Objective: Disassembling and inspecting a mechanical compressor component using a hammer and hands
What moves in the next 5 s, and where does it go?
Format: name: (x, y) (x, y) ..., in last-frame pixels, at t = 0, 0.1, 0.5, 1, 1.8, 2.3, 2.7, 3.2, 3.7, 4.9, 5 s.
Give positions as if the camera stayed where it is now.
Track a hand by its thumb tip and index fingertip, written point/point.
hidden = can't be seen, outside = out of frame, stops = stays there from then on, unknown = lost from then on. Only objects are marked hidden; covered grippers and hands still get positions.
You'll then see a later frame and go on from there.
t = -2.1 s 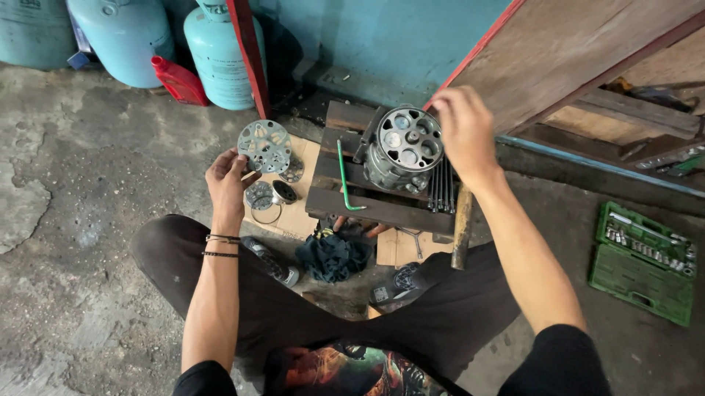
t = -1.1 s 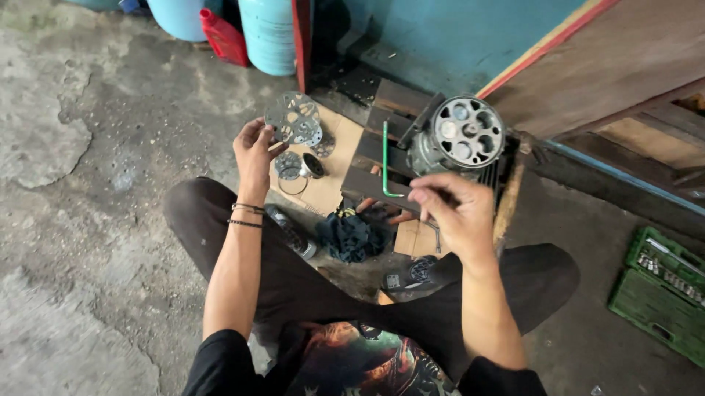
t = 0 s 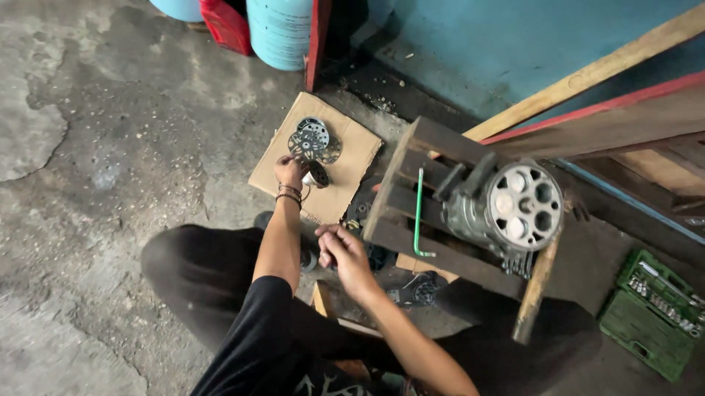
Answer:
round perforated metal valve plate: (304, 146) (308, 145) (309, 155) (299, 160) stops
claw hammer with wooden handle: (540, 275) (540, 275) (540, 275) (540, 275) (540, 275) (540, 275) (540, 275) (543, 259) (545, 252) (562, 253) (566, 249)
left hand: (298, 155)/(294, 154) (302, 155)/(297, 154) (311, 156)/(305, 157) (303, 171)/(297, 170) (300, 109)/(297, 103) (448, 290)/(459, 296) (456, 302)/(460, 315) (531, 227)/(524, 229) (530, 173)/(529, 187) (509, 175)/(506, 161) (507, 174)/(506, 160)
right hand: (326, 235)/(317, 232) (325, 232)/(317, 229) (326, 216)/(320, 212) (324, 212)/(317, 208) (366, 269)/(365, 253) (461, 297)/(454, 285) (469, 310)/(469, 299) (550, 276)/(565, 274) (546, 272)/(549, 265) (569, 281)/(574, 252) (569, 280)/(577, 249)

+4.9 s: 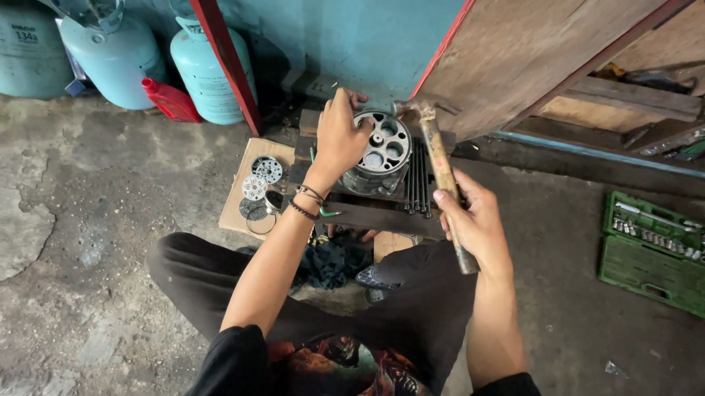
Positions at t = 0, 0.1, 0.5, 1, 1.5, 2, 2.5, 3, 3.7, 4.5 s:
claw hammer with wooden handle: (443, 176) (445, 172) (445, 174) (448, 175) (422, 166) (424, 166) (469, 166) (462, 193) (449, 191) (433, 185)
left hand: (371, 121)/(355, 107) (371, 121)/(357, 107) (371, 119)/(359, 106) (368, 117)/(364, 108) (377, 118)/(360, 106) (367, 110)/(358, 105) (383, 116)/(369, 107) (382, 109)/(379, 94) (378, 108)/(373, 91) (376, 113)/(358, 97)
right hand: (439, 193)/(441, 168) (440, 192)/(443, 165) (441, 190)/(444, 162) (443, 191)/(447, 163) (455, 189)/(435, 169) (459, 188)/(435, 168) (473, 194)/(474, 164) (451, 225)/(469, 192) (440, 222)/(451, 183) (430, 194)/(433, 167)

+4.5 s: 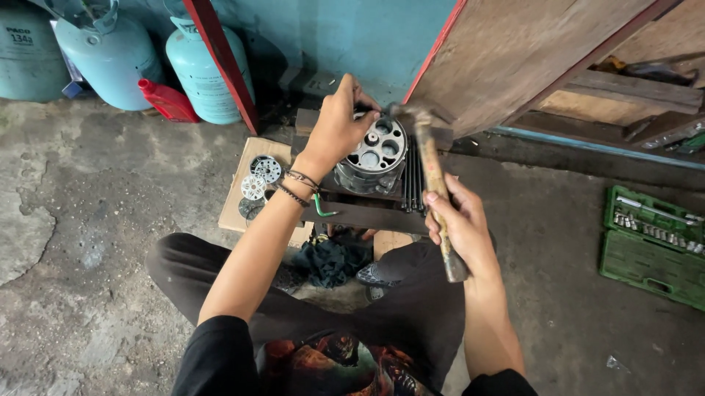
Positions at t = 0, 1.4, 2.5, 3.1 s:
claw hammer with wooden handle: (435, 185) (446, 186) (459, 178) (449, 172)
left hand: (376, 115)/(357, 99) (378, 101)/(382, 82) (354, 52)/(340, 53) (254, 144)/(251, 141)
right hand: (432, 194)/(434, 167) (442, 205)/(441, 179) (447, 202)/(464, 169) (443, 198)/(454, 168)

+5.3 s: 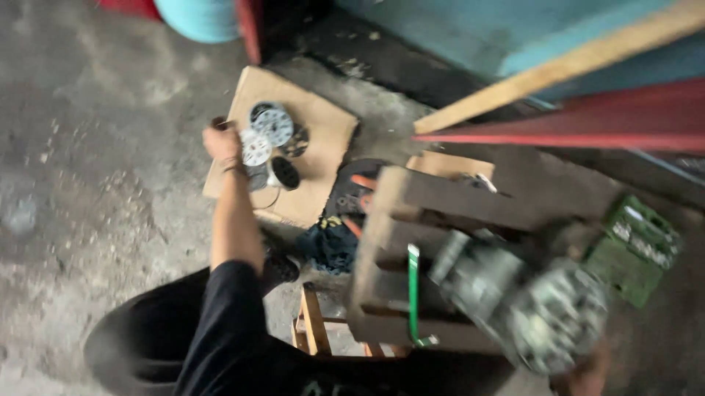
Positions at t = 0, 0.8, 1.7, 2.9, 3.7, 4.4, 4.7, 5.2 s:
claw hammer with wooden handle: (575, 247) (607, 294) (611, 289) (610, 287) (618, 298) (599, 285) (606, 290) (608, 296)
left hand: (230, 120)/(223, 119) (589, 314)/(585, 210) (576, 288)/(560, 187) (571, 290)/(576, 195) (572, 282)/(561, 201) (572, 282)/(562, 204) (583, 290)/(568, 209) (550, 185)/(548, 177)
right hand: (555, 349)/(562, 322) (614, 318)/(602, 282) (618, 304)/(611, 260) (620, 315)/(628, 300) (622, 318)/(612, 272) (609, 304)/(597, 265) (612, 308)/(596, 269) (610, 314)/(596, 284)

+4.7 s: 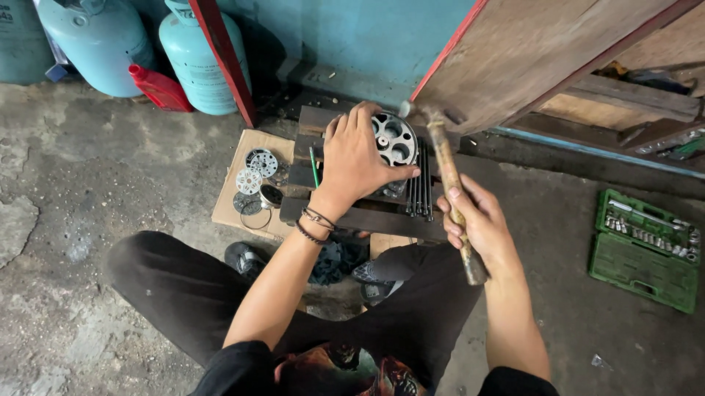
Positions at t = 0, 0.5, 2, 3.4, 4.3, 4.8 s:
claw hammer with wooden handle: (451, 181) (451, 184) (460, 206) (467, 173) (436, 155) (436, 140)
left hand: (417, 172)/(378, 112) (387, 117)/(385, 112) (387, 119)/(383, 109) (366, 131)/(378, 117) (370, 126)/(378, 98) (375, 128)/(369, 64)
right hand: (452, 189)/(445, 172) (453, 195)/(444, 180) (459, 225)/(453, 200) (479, 182)/(450, 173) (438, 145)/(416, 150) (443, 123)/(406, 127)

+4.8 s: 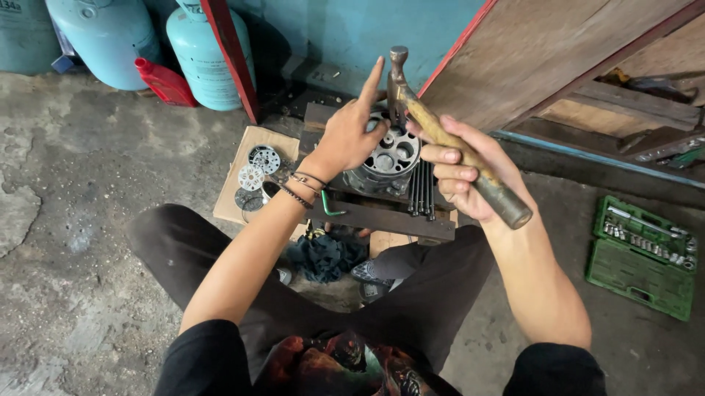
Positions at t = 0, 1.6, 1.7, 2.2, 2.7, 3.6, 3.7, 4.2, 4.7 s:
claw hammer with wooden handle: (443, 137) (463, 85) (461, 76) (468, 56) (493, 109) (528, 181) (536, 200) (536, 226) (459, 196)
left hand: (382, 126)/(379, 63) (385, 133)/(390, 81) (386, 133)/(390, 82) (385, 132)/(390, 84) (382, 133)/(392, 91) (385, 113)/(381, 108) (380, 112)/(377, 107) (373, 202)/(373, 176) (373, 194)/(381, 177)
right hand: (451, 121)/(414, 124) (454, 59)/(454, 95) (452, 47)/(452, 85) (470, 10)/(468, 60) unknown

